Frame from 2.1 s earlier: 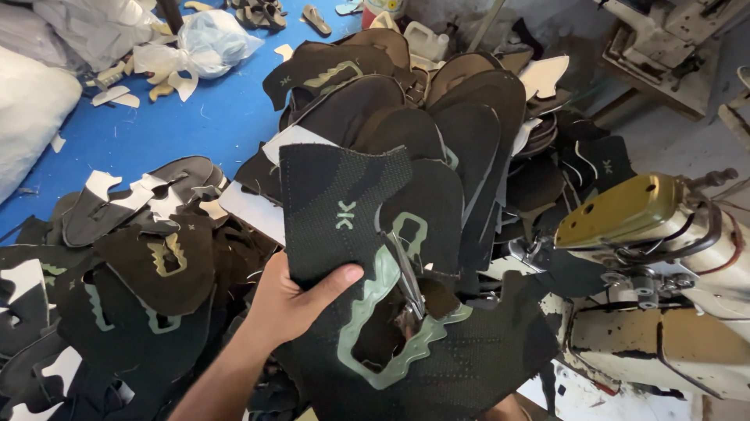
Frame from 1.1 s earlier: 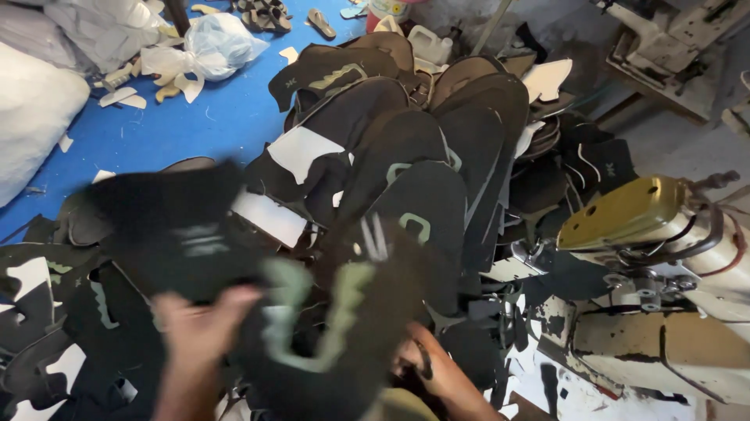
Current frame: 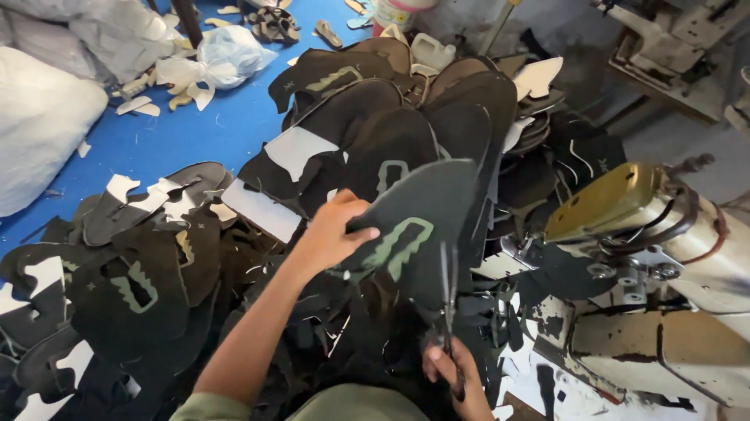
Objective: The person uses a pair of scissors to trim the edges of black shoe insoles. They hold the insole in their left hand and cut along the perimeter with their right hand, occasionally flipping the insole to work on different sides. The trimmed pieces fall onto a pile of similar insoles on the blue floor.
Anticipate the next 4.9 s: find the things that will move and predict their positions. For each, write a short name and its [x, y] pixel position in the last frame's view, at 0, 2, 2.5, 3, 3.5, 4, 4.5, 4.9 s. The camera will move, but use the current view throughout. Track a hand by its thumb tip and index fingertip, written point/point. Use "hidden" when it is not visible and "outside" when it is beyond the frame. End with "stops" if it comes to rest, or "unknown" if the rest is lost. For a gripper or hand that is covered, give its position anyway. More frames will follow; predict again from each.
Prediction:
metal scissors: [449, 318] hidden hidden hidden [406, 297] [401, 317] [384, 303] [377, 302]
black shoe upper with green trim: [401, 243] [325, 212] [339, 204] [357, 218] [352, 226] [345, 225] [312, 204] [303, 213]
left hand: [373, 235]/[366, 214] [348, 264]/[344, 246] [344, 259]/[342, 239] [351, 264]/[353, 246] [336, 259]/[337, 232] [323, 243]/[327, 220] [314, 233]/[320, 209] [317, 245]/[326, 219]

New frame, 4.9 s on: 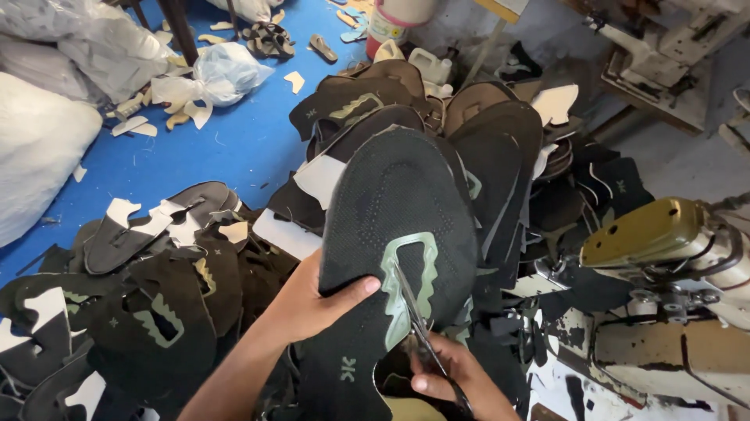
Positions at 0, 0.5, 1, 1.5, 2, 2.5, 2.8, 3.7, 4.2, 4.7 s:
metal scissors: [420, 330] [426, 322] [445, 344] [431, 332] [440, 338] [431, 333] [432, 327] [437, 318] [438, 321] [436, 295]
black shoe upper with green trim: [405, 278] [413, 279] [418, 274] [412, 278] [422, 290] [413, 297] [414, 287] [425, 289] [423, 302] [428, 286]
left hand: [372, 283]/[373, 254] [384, 290]/[381, 259] [391, 292]/[388, 273] [381, 283]/[374, 253] [385, 292]/[376, 253] [388, 290]/[386, 251] [386, 286]/[378, 237] [388, 283]/[380, 235] [392, 286]/[386, 244] [398, 284]/[391, 246]
right hand: [414, 375]/[417, 367] [421, 365]/[422, 354] [425, 364]/[410, 346] [419, 363]/[427, 371] [426, 372]/[407, 340] [429, 384]/[434, 367] [424, 365]/[414, 358] [439, 368]/[423, 342] [448, 382]/[424, 311] [439, 352]/[418, 310]

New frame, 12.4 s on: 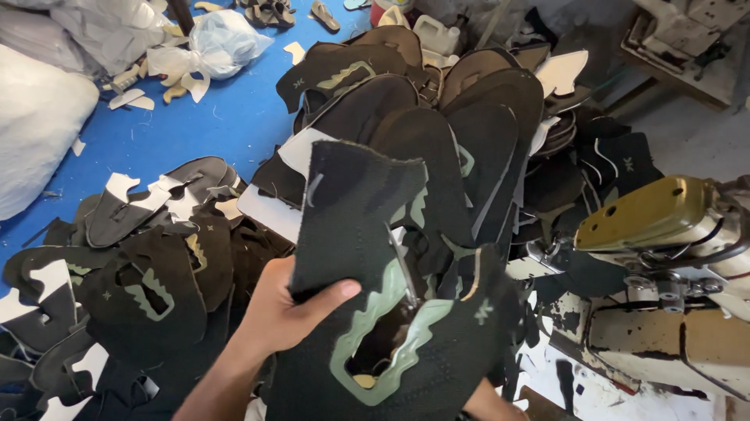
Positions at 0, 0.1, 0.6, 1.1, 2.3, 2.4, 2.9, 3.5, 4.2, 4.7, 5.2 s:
metal scissors: [407, 269] [380, 265] [416, 320] [446, 326] [421, 284] [419, 282] [412, 279] [425, 311] [414, 318] [417, 326] [423, 322]
black shoe upper with green trim: [384, 330] [371, 334] [145, 271] [158, 255] stops
black shoe upper with green trim: [420, 187] [420, 187] [420, 187] [432, 196] [362, 203] [360, 206] [351, 207] [396, 232] [397, 234] [404, 263] [410, 253]
left hand: [348, 293]/[343, 291] [324, 291]/[322, 280] [99, 300]/[32, 290] [402, 220]/[365, 175] [365, 282]/[356, 258] [368, 285]/[360, 264] [354, 275]/[353, 254] [365, 283]/[358, 254] [345, 262]/[347, 250] [363, 275]/[360, 230] [370, 281]/[359, 232]
right hand: [422, 416]/[421, 419] [420, 399]/[418, 403] [411, 358]/[419, 367] [434, 361]/[444, 362] unknown

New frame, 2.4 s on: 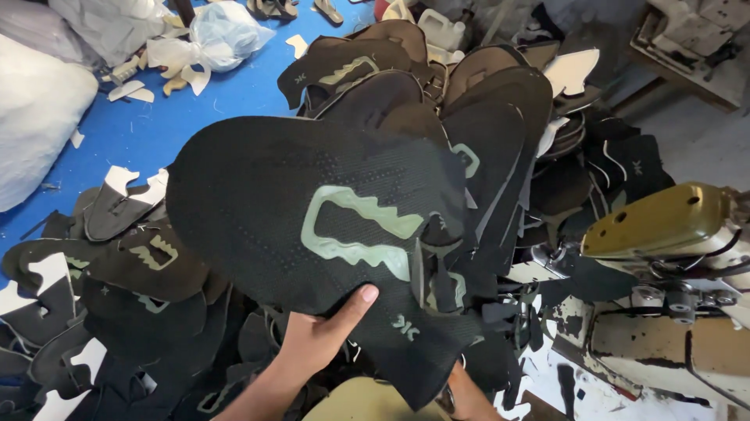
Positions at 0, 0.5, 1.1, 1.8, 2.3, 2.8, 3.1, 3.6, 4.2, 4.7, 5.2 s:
metal scissors: [422, 283] [415, 279] [427, 318] [416, 324] [418, 333] [425, 328] [428, 333] [421, 330] [429, 320] [426, 322] [420, 321]
black shoe upper with green trim: [356, 232] [345, 239] [394, 268] [395, 273] [402, 313] [410, 296] [408, 296] [397, 320] [408, 311] [408, 332] [403, 343]
left hand: [368, 292]/[361, 271] [355, 283]/[354, 261] [365, 291]/[358, 260] [345, 269]/[348, 256] [363, 284]/[361, 237] [370, 290]/[360, 238] [369, 290]/[355, 240] [364, 275]/[362, 234] [380, 292]/[369, 246] [369, 278]/[363, 236] [377, 288]/[374, 251]
right hand: [410, 416]/[400, 405] [409, 344]/[404, 345] [416, 373]/[401, 342] [407, 373]/[418, 372] [413, 381]/[414, 371] [408, 370]/[418, 369] [412, 371]/[418, 376] [415, 374]/[425, 378] [419, 372]/[403, 348] [420, 371]/[412, 359] [421, 374]/[409, 347]

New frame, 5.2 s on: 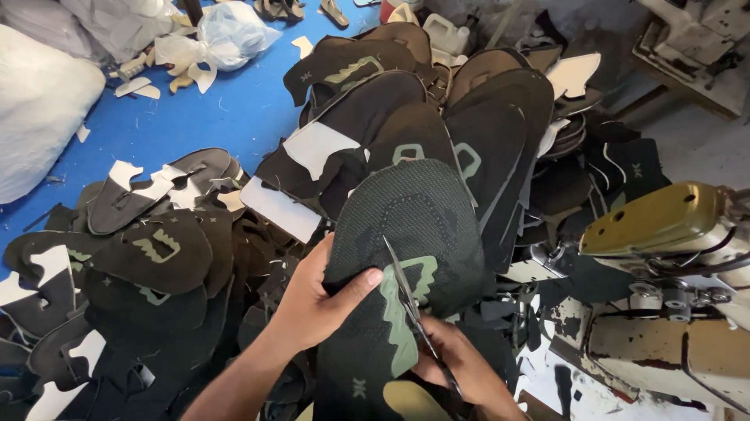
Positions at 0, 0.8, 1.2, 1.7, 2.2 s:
metal scissors: [415, 313] [415, 265] [415, 264] [414, 261] [421, 257]
black shoe upper with green trim: [404, 292] [415, 266] [430, 262] [437, 262] [444, 257]
left hand: [374, 275]/[373, 241] [374, 260]/[373, 204] [374, 272]/[366, 221] [375, 287]/[374, 247] [367, 284]/[365, 250]
right hand: [414, 364]/[403, 339] [444, 328]/[409, 282] [446, 325]/[430, 290] [419, 415]/[413, 391] [409, 340]/[410, 324]

